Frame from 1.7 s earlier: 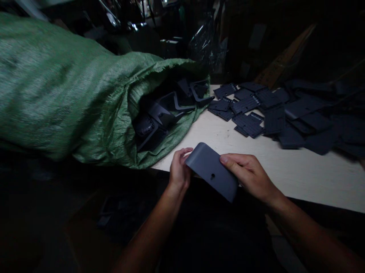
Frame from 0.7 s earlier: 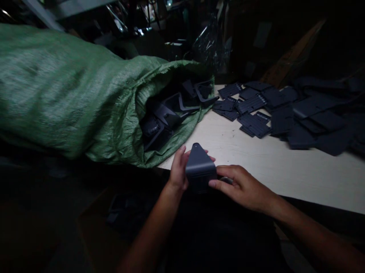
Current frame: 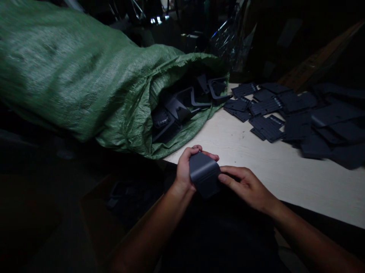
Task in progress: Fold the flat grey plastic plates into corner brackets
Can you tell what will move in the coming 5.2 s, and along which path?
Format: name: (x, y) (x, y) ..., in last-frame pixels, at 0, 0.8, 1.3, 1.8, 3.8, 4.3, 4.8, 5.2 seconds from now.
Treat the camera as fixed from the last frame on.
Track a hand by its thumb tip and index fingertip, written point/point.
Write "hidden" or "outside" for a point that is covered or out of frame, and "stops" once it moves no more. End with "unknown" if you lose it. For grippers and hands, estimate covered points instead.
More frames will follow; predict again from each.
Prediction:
grey U-shaped plastic bracket: hidden hidden (161, 119) (187, 109) hidden (209, 151) (223, 159) (210, 187)
grey plastic plate with keyhole: hidden hidden hidden hidden hidden outside outside (272, 163)
left hand: (200, 150)/(200, 150) (138, 159)/(138, 156) (171, 133)/(171, 131) (189, 118)/(192, 116) unknown
right hand: (217, 175)/(208, 173) (224, 155)/(222, 158) (244, 164)/(240, 164) (279, 181)/(280, 172) outside outside outside (269, 159)/(271, 150)

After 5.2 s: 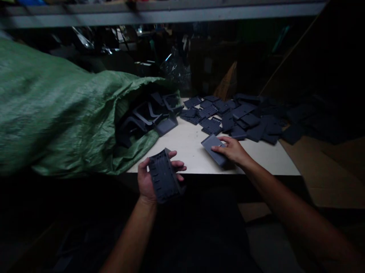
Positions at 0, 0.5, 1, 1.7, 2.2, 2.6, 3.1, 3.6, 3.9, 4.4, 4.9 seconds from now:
grey U-shaped plastic bracket: (164, 177) (151, 190) (160, 175) (165, 174) (165, 175) (165, 175) (165, 175) (166, 174) (163, 173) (171, 161) (172, 172)
grey plastic plate with keyhole: (216, 149) (198, 147) (166, 170) (173, 170) (173, 172) (173, 172) (173, 172) (173, 171) (173, 171) (179, 178) (178, 182)
left hand: (151, 157)/(172, 153) (125, 170)/(156, 164) (144, 159)/(168, 155) (152, 155)/(175, 155) (153, 156)/(176, 155) (152, 156)/(176, 156) (153, 156)/(176, 156) (155, 155)/(175, 155) (158, 155)/(176, 155) (164, 155)/(181, 149) (168, 156)/(172, 160)
right hand: (212, 147)/(214, 141) (199, 155)/(200, 142) (170, 188)/(167, 165) (174, 187)/(173, 168) (175, 187)/(173, 169) (175, 189)/(173, 170) (175, 189)/(173, 170) (175, 189)/(172, 171) (175, 190)/(174, 169) (175, 168)/(172, 166) (174, 183)/(176, 180)

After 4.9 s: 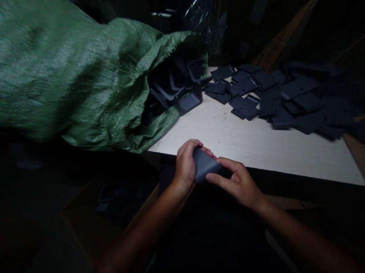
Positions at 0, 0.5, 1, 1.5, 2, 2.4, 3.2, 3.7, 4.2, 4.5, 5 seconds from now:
grey U-shaped plastic bracket: (202, 162) (207, 158) (206, 153) (206, 149) (206, 145) (212, 154) hidden hidden (225, 173) (240, 188) (222, 170)
grey plastic plate with keyhole: (210, 174) (218, 180) (224, 168) (203, 137) (205, 168) (215, 170) (231, 183) (221, 158) (226, 205) (245, 208) (227, 189)
left hand: (198, 141)/(202, 146) (220, 156)/(204, 166) (209, 148)/(207, 160) (190, 137)/(191, 140) (197, 133)/(211, 141) (209, 139)/(210, 141) (209, 154)/(209, 161) (209, 156)/(205, 162) (222, 159)/(229, 166) (241, 167)/(240, 170) (219, 151)/(222, 155)
right hand: (206, 176)/(207, 171) (211, 167)/(213, 165) (220, 148)/(227, 161) (232, 138)/(229, 146) (209, 176)/(209, 175) (217, 165)/(208, 159) (237, 165)/(234, 178) (273, 158)/(258, 159) unknown

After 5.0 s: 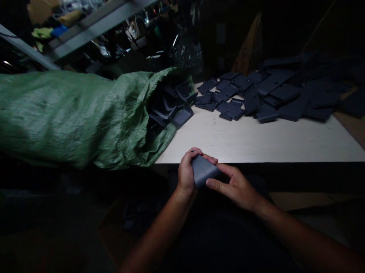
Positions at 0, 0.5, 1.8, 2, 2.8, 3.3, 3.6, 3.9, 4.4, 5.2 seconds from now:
grey U-shaped plastic bracket: (202, 166) (173, 163) hidden hidden hidden hidden hidden hidden hidden hidden
grey plastic plate with keyhole: (208, 180) (179, 173) hidden hidden hidden hidden hidden hidden hidden hidden
grey U-shaped plastic bracket: hidden hidden (154, 109) (149, 106) (197, 135) (178, 144) (181, 146) (183, 150) (178, 151) (177, 146)
grey plastic plate with keyhole: hidden hidden (246, 95) (246, 95) (246, 95) (246, 95) (250, 97) (252, 93) (214, 133) (185, 142)
left hand: (198, 152)/(201, 154) (166, 151)/(170, 153) (163, 112)/(162, 116) (156, 108)/(160, 112) (183, 147)/(193, 135) (170, 132)/(185, 132) (182, 138)/(192, 141) (180, 139)/(195, 149) (161, 136)/(179, 133) (164, 131)/(184, 128)
right hand: (205, 181)/(201, 169) (177, 175)/(179, 162) (205, 136)/(207, 141) (205, 136)/(207, 140) (200, 133)/(196, 135) (233, 117)/(238, 109) (253, 100)/(259, 89) (254, 93)/(254, 86) (218, 142)/(215, 132) (184, 154)/(182, 137)

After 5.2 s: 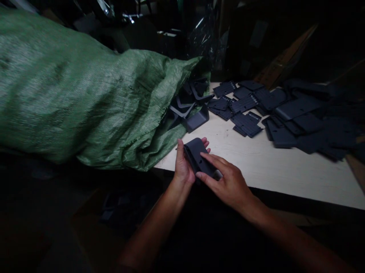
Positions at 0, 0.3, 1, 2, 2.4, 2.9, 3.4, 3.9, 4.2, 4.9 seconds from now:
grey U-shaped plastic bracket: (190, 159) (189, 160) (194, 157) (203, 161) (208, 163) (211, 159) (213, 155) (216, 151) (211, 165) (221, 171)
grey plastic plate with keyhole: (201, 159) (200, 159) (204, 174) (216, 179) (226, 179) (221, 176) (211, 154) (211, 174) (213, 179) (224, 189)
left hand: (178, 139)/(200, 139) (181, 139)/(200, 141) (188, 138)/(197, 141) (198, 136)/(200, 142) (218, 150)/(208, 165) (206, 145)/(204, 158) (197, 150)/(193, 158) (192, 143)/(207, 149) (213, 151)/(214, 151) (221, 154)/(221, 155)
right hand: (200, 174)/(200, 153) (196, 177)/(197, 155) (203, 167)/(202, 165) (224, 167)/(220, 171) (227, 158)/(224, 168) (223, 155)/(227, 168) (237, 138)/(236, 141) (215, 181)/(211, 177) (215, 181)/(212, 182) (216, 194)/(216, 177)

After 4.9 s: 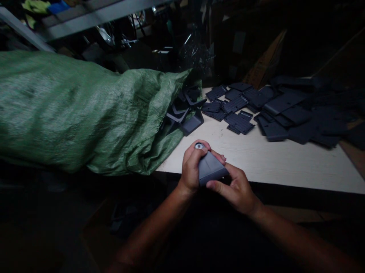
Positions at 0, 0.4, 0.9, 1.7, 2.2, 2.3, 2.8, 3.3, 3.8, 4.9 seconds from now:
grey U-shaped plastic bracket: (209, 163) (207, 165) (196, 157) (201, 182) (205, 198) (209, 198) (212, 186) (215, 175) (219, 163) hidden
grey plastic plate with keyhole: (214, 180) (212, 181) (208, 176) (221, 172) (215, 180) (215, 177) (218, 167) (230, 161) (225, 177) (195, 183)
left hand: (207, 148)/(208, 149) (202, 148)/(205, 149) (198, 147)/(199, 148) (199, 146)/(205, 150) (202, 144)/(209, 151) (199, 144)/(206, 151) (205, 152)/(201, 159) (211, 169)/(213, 162) (217, 149)/(218, 150) (178, 167)/(183, 169)
right hand: (205, 183)/(207, 170) (207, 184)/(205, 171) (216, 174)/(211, 170) (226, 160)/(222, 165) (211, 185)/(208, 173) (214, 179)/(210, 170) (224, 158)/(221, 155) (242, 149)/(227, 150) (228, 174)/(217, 158) (201, 176)/(196, 184)

